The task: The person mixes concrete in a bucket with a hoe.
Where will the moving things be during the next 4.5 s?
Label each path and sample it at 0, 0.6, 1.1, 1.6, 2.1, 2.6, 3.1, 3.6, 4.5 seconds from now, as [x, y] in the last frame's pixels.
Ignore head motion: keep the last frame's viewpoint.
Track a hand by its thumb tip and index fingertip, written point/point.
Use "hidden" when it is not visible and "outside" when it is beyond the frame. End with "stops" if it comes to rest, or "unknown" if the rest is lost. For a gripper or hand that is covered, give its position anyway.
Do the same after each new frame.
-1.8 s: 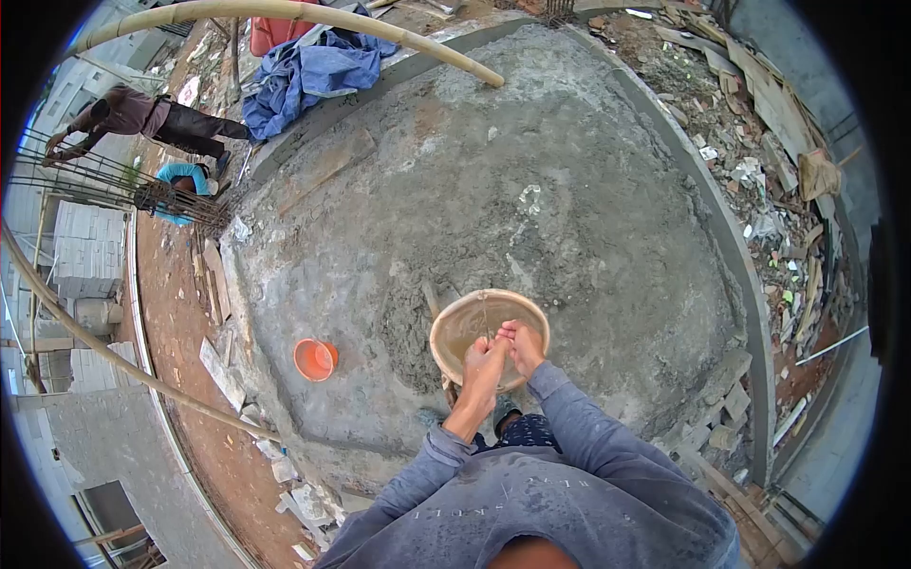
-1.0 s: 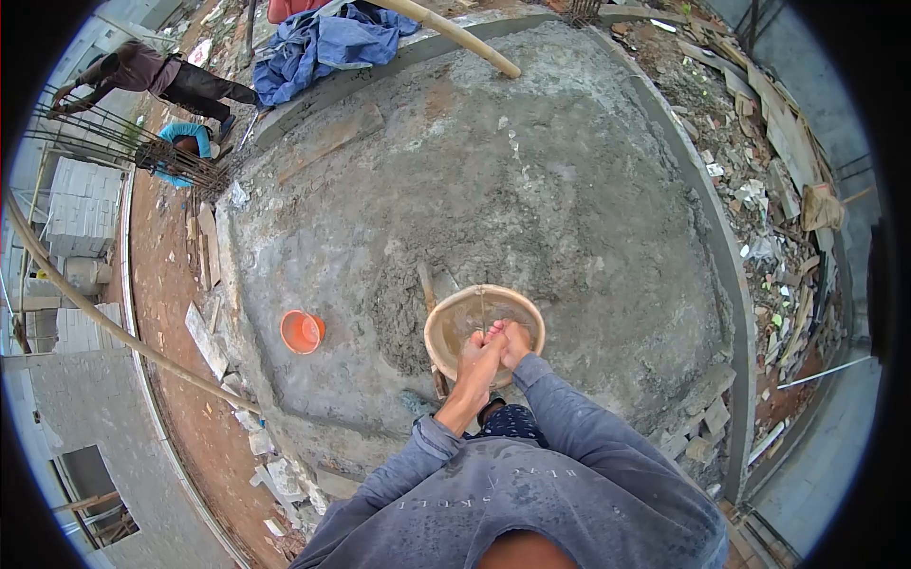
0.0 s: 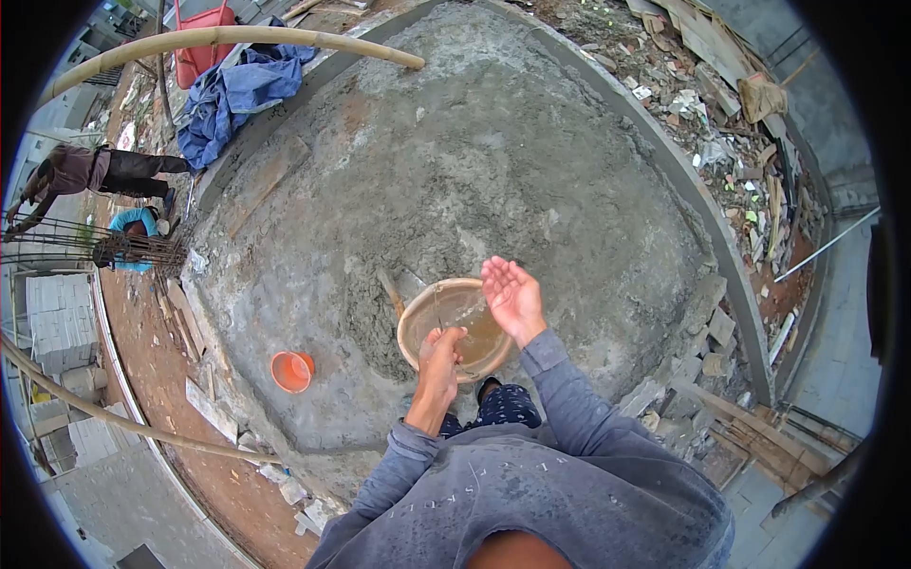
tan plastic bucket: [457, 329] [459, 343] [420, 363] [346, 406] [293, 436] [275, 456] [291, 449] [316, 485] [418, 485]
wooden-handled hoe: [394, 297] [394, 297] [394, 297] [394, 297] [394, 297] [394, 297] [394, 297] [398, 312] [421, 296]
left hand: [461, 329]/[447, 337] [455, 354]/[441, 364] [408, 383]/[396, 394] [308, 437]/[304, 443] [271, 454]/[267, 457] [252, 473]/[249, 478] [271, 468]/[269, 472] [302, 502]/[304, 505] [412, 504]/[416, 506]
right hand: [512, 263]/[497, 261] [473, 320]/[464, 324] [445, 332]/[434, 340] [339, 357]/[332, 364] [311, 363]/[314, 354] [299, 435]/[303, 434] [315, 414]/[315, 420] [385, 383]/[392, 382] [423, 373]/[424, 364]

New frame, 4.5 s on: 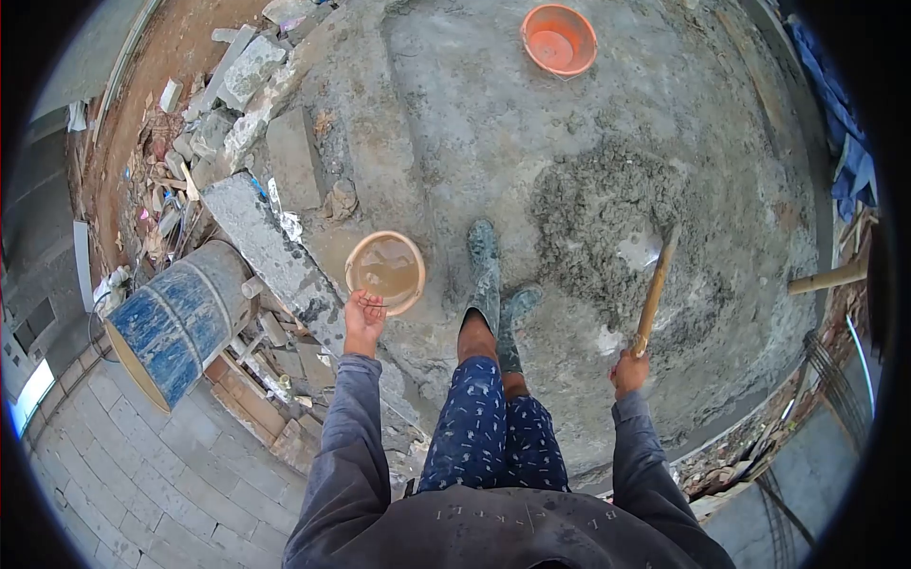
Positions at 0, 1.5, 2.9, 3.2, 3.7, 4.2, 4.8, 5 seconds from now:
tan plastic bucket: [386, 272] [410, 277] stops
wooden-handled hoe: [655, 289] [621, 291] [653, 252] [695, 253] [639, 271] [694, 276] [655, 259] [699, 233]
left hand: [361, 289]/[363, 299] [626, 304]/[609, 291] [666, 284]/[666, 277] [721, 292]/[721, 285] [639, 287]/[638, 274] [720, 307]/[718, 303] [670, 288]/[669, 278] [726, 270]/[726, 262]
right hand: [622, 350]/[629, 349] [563, 379]/[574, 380] [601, 354]/[605, 354] [659, 322]/[660, 324] [594, 350]/[590, 351] [681, 331]/[680, 334] [601, 331]/[601, 333] [669, 294]/[671, 298]

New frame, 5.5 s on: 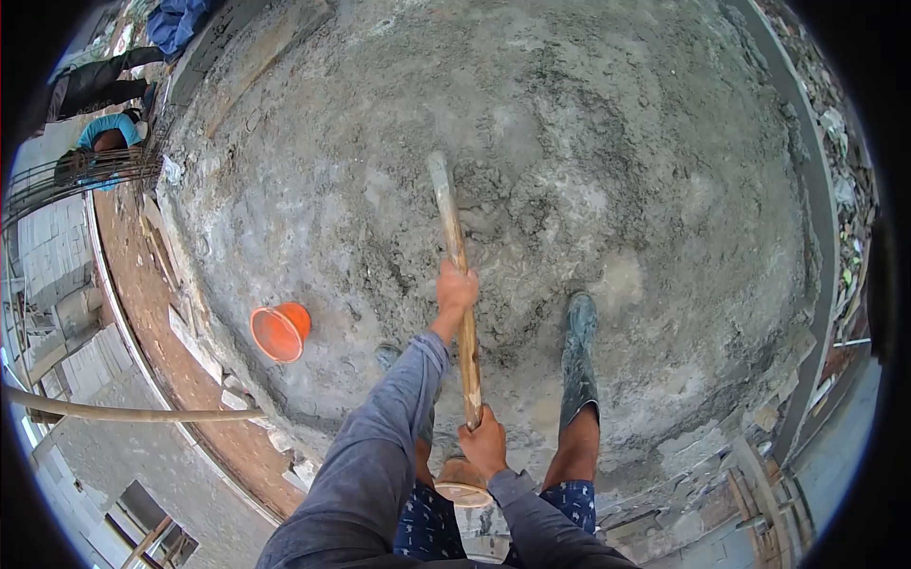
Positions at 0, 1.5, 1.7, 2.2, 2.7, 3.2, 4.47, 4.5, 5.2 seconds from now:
wooden-handled hoe: [458, 270] [370, 224] [381, 163] [436, 352] [463, 238] [387, 331] [507, 410] [515, 392] [308, 276]
left hand: [465, 271]/[453, 267] [384, 217]/[372, 216] [389, 143]/[387, 147] [457, 362]/[443, 358] [473, 225]/[453, 218] [399, 342]/[387, 342] [544, 396]/[536, 406] [542, 381]/[535, 391] [312, 248]/[311, 254]
right hand: [465, 426]/[476, 418] [413, 379]/[425, 364] [414, 287]/[425, 273] [475, 504]/[485, 493] [463, 383]/[470, 376] [440, 479]/[450, 464] [635, 519]/[642, 510] [625, 520]/[632, 511] [368, 359]/[373, 341]

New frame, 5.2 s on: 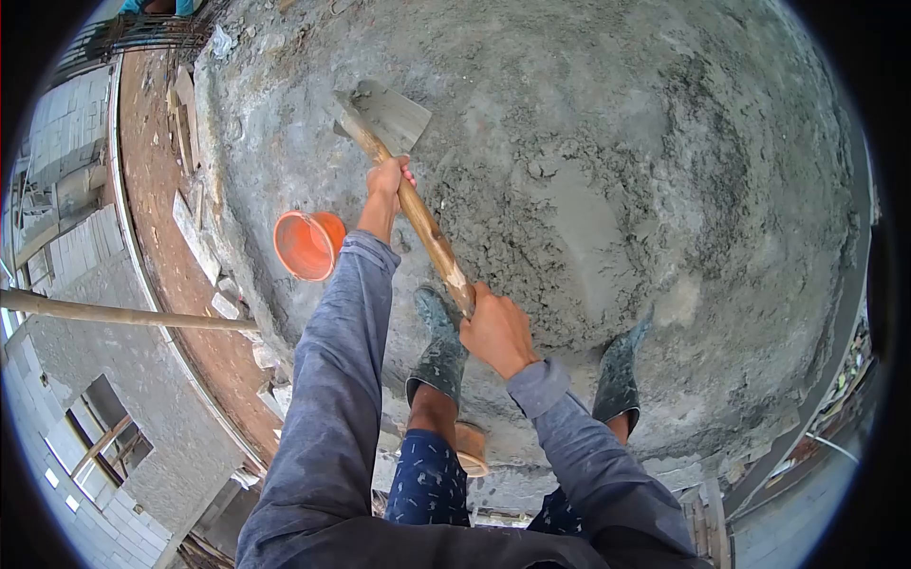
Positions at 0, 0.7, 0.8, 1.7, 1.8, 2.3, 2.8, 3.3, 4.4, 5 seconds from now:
wooden-handled hoe: [403, 191] [616, 350] [614, 383] [557, 211] [562, 237] [647, 326] [649, 287] [669, 211] [602, 204] [438, 232]
left hand: [407, 158]/[403, 164] [641, 341]/[636, 346] [649, 372]/[642, 379] [553, 178]/[549, 183] [552, 204]/[550, 208] [677, 334]/[670, 335] [660, 288]/[652, 282] [679, 201]/[670, 199] [617, 189]/[610, 187] [463, 235]/[446, 232]
right hand: [468, 319]/[477, 297] [698, 443]/[703, 430] [705, 449]/[710, 441] [607, 374]/[613, 354] [619, 388]/[622, 371] [663, 462]/[670, 453] [595, 435]/[609, 429] [651, 378]/[663, 370] [581, 359]/[593, 350] [482, 405]/[493, 395]

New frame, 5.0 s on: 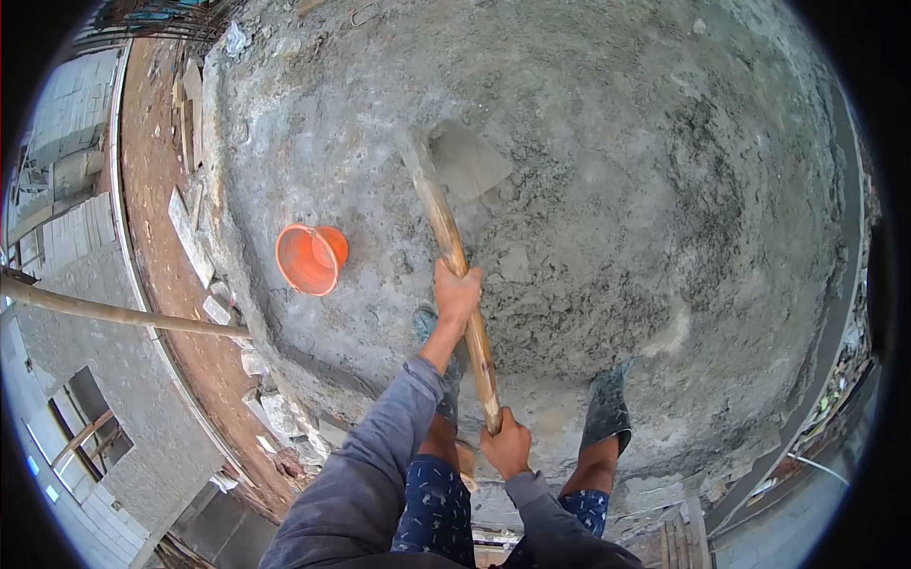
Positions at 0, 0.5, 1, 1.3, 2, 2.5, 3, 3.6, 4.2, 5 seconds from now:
wooden-handled hoe: [454, 263] [555, 297] [583, 443] [604, 355] [380, 274] [581, 363] [621, 453] [537, 289] [624, 380] [485, 334]
left hand: [478, 269]/[462, 264] [543, 248]/[542, 265] [622, 433]/[611, 438] [614, 330]/[608, 341] [384, 241]/[381, 248] [574, 332]/[573, 337] [651, 436]/[645, 448] [532, 247]/[528, 250] [629, 360]/[627, 368] [496, 307]/[489, 308]
right hand: [486, 428]/[497, 418] [593, 440]/[599, 420] [664, 504]/[669, 498] [637, 494]/[644, 487] [444, 384]/[453, 370] [678, 448]/[682, 434] [725, 499]/[729, 494] [601, 418]/[605, 399] [703, 451]/[703, 443] [552, 465]/[557, 452]

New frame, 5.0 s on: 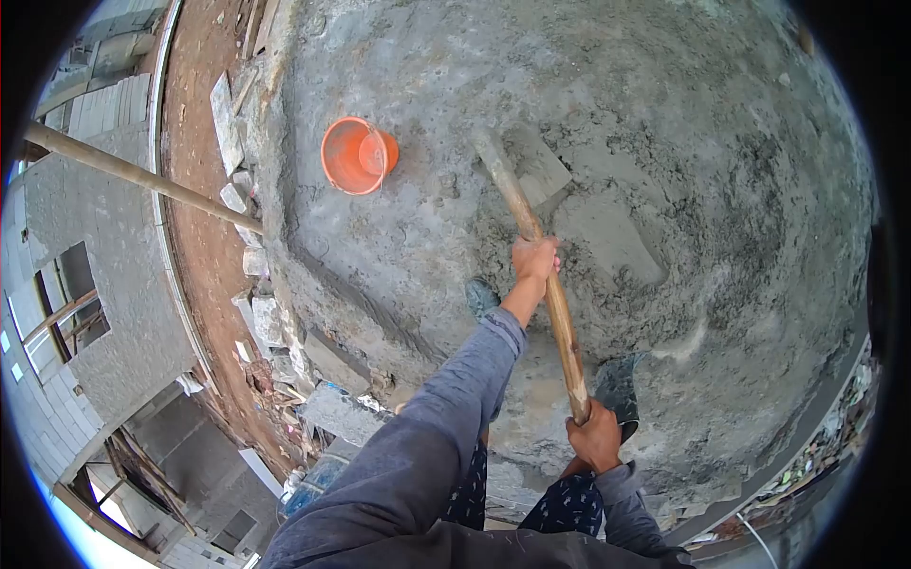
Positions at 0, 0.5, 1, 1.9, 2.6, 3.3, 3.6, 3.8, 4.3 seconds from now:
wooden-handled hoe: [541, 260] [431, 234] [606, 343] [669, 307] [642, 357] [647, 345] [563, 304] [469, 307] [566, 367]
left hand: [557, 238]/[548, 239] [442, 211]/[440, 216] [596, 311]/[594, 316] [671, 278]/[669, 281] [639, 329]/[636, 333] [651, 316]/[646, 320] [576, 281]/[570, 284] [472, 275]/[469, 282] [549, 330]/[548, 335]
right hand: [573, 420]/[579, 407] [450, 363]/[462, 351] [674, 447]/[681, 434] [665, 445]/[671, 435] [671, 467]/[672, 455] [656, 472]/[661, 463] [600, 444]/[608, 430] [542, 421]/[548, 407] [645, 443]/[647, 428]

